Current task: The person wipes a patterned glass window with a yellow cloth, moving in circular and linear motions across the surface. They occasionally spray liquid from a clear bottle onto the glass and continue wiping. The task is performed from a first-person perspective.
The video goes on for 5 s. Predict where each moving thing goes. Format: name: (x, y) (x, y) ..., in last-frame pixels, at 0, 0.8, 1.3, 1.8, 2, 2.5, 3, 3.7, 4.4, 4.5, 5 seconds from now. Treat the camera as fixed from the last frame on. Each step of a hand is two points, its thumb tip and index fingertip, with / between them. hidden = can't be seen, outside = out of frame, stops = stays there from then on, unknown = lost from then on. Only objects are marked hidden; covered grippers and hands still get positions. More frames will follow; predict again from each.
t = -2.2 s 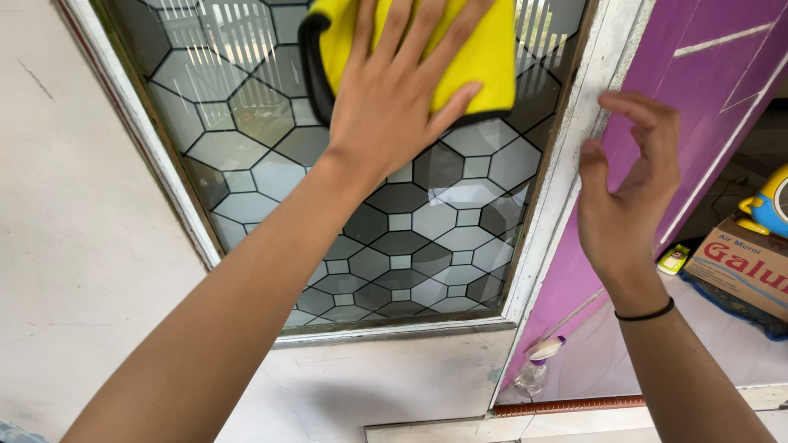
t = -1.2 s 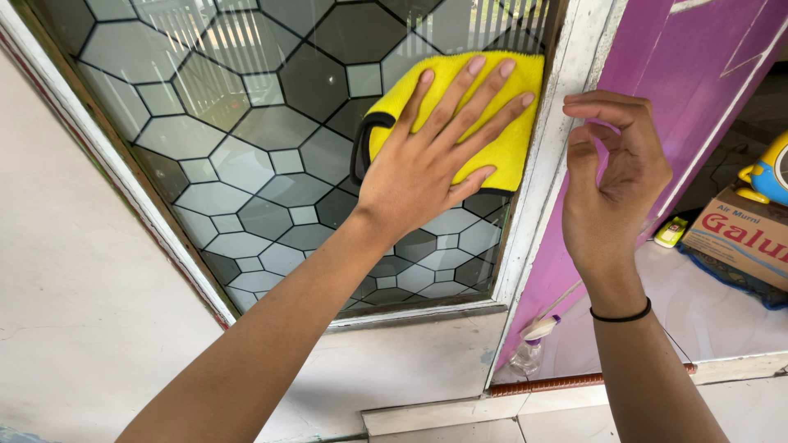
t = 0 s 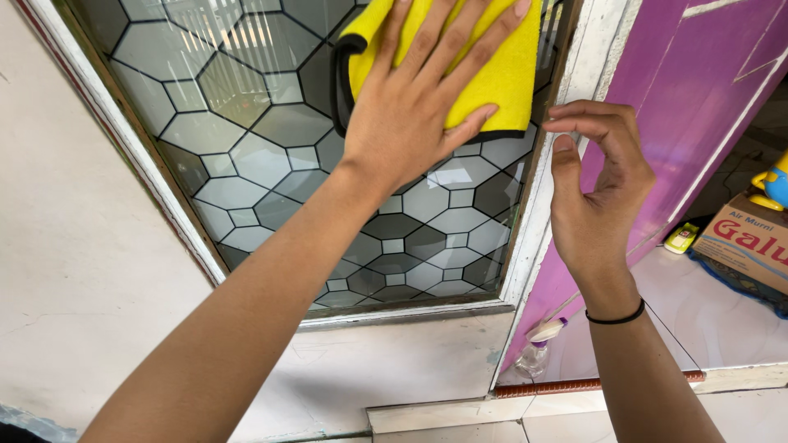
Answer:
yellow cloth with black trim: (441, 62) (412, 177) (427, 145) (292, 36) (264, 65) (278, 151) (297, 242) (279, 197) outside outside outside
left hand: (489, 113)/(508, 19) (438, 200)/(446, 149) (244, 138)/(229, 74) (157, 118)/(103, 45) (151, 120)/(95, 50) (154, 118)/(109, 50) (153, 113)/(98, 40) (132, 100)/(85, 7) outside outside outside
right hand: (558, 140)/(547, 139) (442, 202)/(451, 157) (366, 180)/(368, 107) (215, 57)/outside (205, 101)/(168, 1) (219, 203)/(199, 130) (256, 276)/(232, 228) (254, 240)/(204, 186) outside outside outside

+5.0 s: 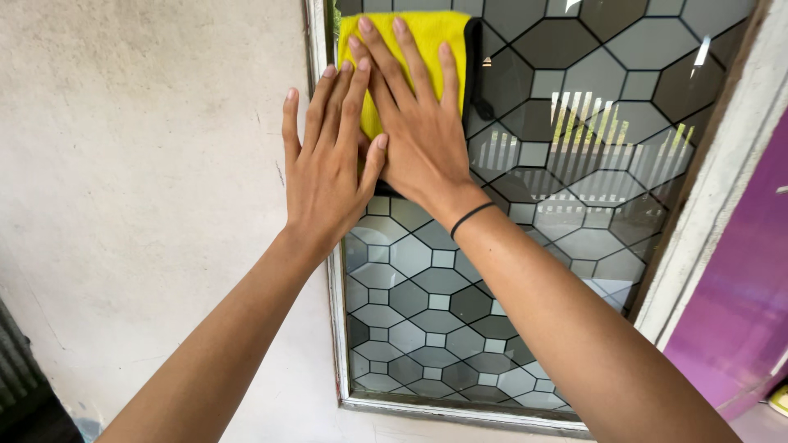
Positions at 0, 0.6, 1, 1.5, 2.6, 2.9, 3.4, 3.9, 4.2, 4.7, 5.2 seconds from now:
yellow cloth with black trim: (406, 96) (399, 85) (459, 50) (504, 102) (588, 106) (610, 108) (586, 161) (568, 224) (546, 280) (555, 185) (538, 230)
left hand: (385, 133)/(363, 68) (448, 87)/(412, 13) (535, 51)/outside (569, 132)/(584, 42) unknown
right hand: (356, 123)/(357, 39) (533, 104)/(538, 80) (701, 68)/(782, 3) (703, 56)/outside (721, 63)/(782, 20) (738, 102)/outside (718, 265)/(734, 228) (707, 282)/(727, 253) (700, 283)/(716, 259) (656, 283)/(668, 262) (587, 296)/(606, 263)

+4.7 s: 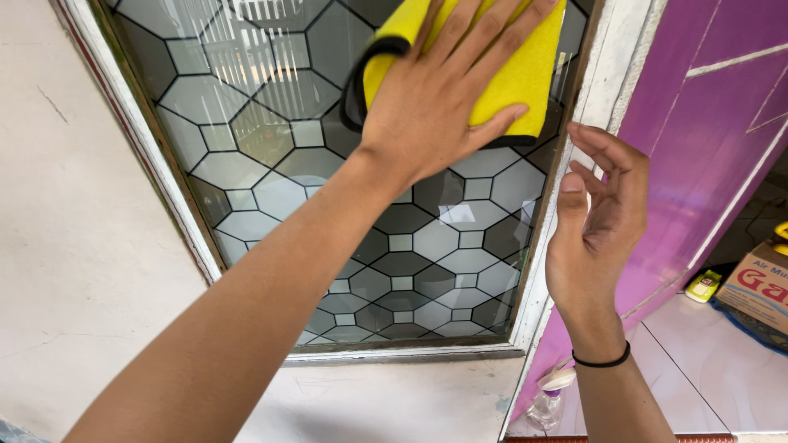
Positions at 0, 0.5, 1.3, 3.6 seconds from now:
yellow cloth with black trim: (458, 68) (445, 129) (477, 24) hidden
left hand: (513, 118)/(539, 7) (499, 179)/(521, 87) (207, 93)/(160, 6) (228, 223)/(190, 169)
right hand: (569, 169)/(584, 143) (498, 197)/(515, 155) (376, 44)/outside unknown

